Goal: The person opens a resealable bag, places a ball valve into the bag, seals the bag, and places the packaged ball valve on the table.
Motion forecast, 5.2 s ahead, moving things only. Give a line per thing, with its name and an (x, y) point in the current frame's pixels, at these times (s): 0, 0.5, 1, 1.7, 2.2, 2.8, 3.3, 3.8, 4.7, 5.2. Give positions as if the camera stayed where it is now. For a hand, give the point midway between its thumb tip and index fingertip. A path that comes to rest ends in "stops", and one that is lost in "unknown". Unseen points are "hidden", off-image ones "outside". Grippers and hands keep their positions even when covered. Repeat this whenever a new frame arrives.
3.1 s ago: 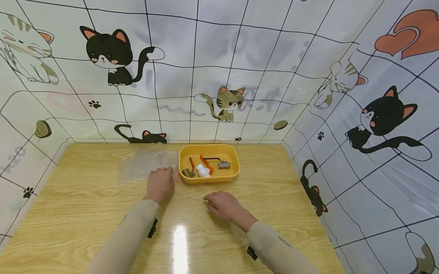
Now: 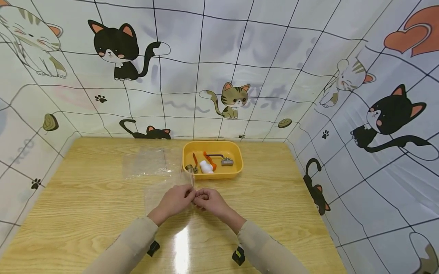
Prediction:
clear resealable bag with red zip line: (170, 194) (175, 192) (175, 192) (175, 192) (176, 192) (176, 194) (181, 200) stops
left hand: (198, 196) (201, 197) (200, 198) (200, 197) (200, 198) (200, 200) (200, 206) (200, 207) (204, 191) (197, 188)
right hand: (195, 199) (197, 201) (198, 199) (199, 203) (200, 204) (199, 201) (208, 191) (210, 187) (205, 193) (209, 192)

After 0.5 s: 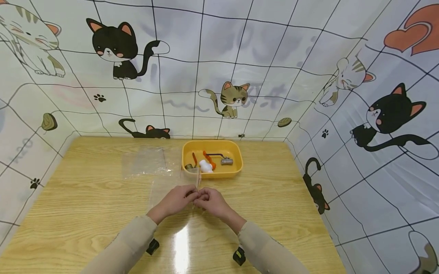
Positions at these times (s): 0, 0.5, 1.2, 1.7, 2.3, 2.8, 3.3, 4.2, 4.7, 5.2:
clear resealable bag with red zip line: (174, 192) (174, 191) (175, 192) (175, 192) (175, 193) (180, 199) stops
left hand: (201, 197) (199, 198) (200, 197) (200, 197) (199, 199) (200, 205) (200, 207) (203, 190) (197, 188) (195, 188)
right hand: (197, 200) (198, 198) (199, 203) (200, 204) (199, 201) (207, 190) (210, 186) (205, 192) stops

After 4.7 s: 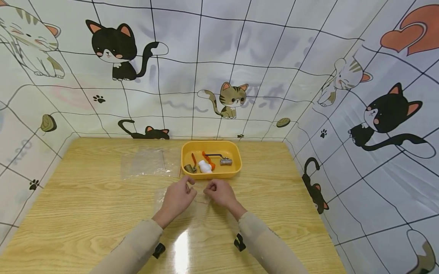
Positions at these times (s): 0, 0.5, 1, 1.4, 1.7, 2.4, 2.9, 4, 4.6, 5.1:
clear resealable bag with red zip line: (180, 202) (180, 202) (175, 200) (171, 198) (170, 198) (169, 197) (167, 198) (166, 193) stops
white plastic valve with orange handle: (205, 167) (205, 167) (205, 167) (205, 167) hidden hidden hidden (219, 164) hidden hidden
left hand: (196, 188) (194, 188) (190, 187) (188, 186) (187, 186) (186, 185) stops
right hand: (207, 191) (206, 190) (212, 178) (210, 169) (201, 168) (193, 171) (201, 167) (197, 167) (198, 169) (198, 164)

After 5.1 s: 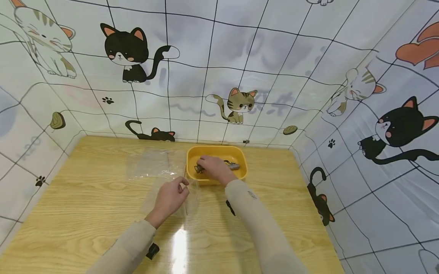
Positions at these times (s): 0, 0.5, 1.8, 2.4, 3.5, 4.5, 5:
clear resealable bag with red zip line: (171, 198) (172, 198) (176, 199) (176, 198) (178, 198) (179, 195) (180, 193)
brass ball valve with red handle: (200, 167) (204, 162) (201, 192) (200, 192) (196, 194) (190, 199) (184, 201)
left hand: (189, 188) (190, 188) (193, 189) (193, 189) (194, 188) (192, 181) (192, 177)
right hand: (203, 169) (205, 165) (202, 193) (197, 196) (197, 198) (196, 193) (193, 204)

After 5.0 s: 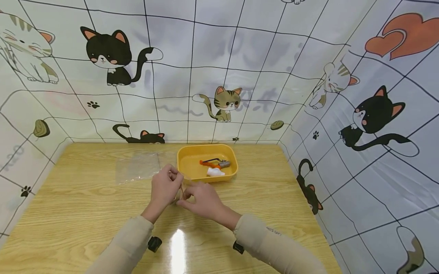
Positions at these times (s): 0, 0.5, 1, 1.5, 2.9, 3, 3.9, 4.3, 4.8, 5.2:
clear resealable bag with red zip line: (170, 193) (171, 193) (175, 193) (180, 194) (186, 191) (187, 191) (185, 190) stops
brass ball valve with red handle: (175, 199) (172, 197) (177, 198) (181, 200) stops
left hand: (182, 176) (176, 168) (175, 168) (173, 166) (177, 170) (178, 171) (186, 170) (185, 179) stops
right hand: (184, 202) (189, 192) (192, 183) (197, 181) (210, 173) (211, 172) (189, 177) stops

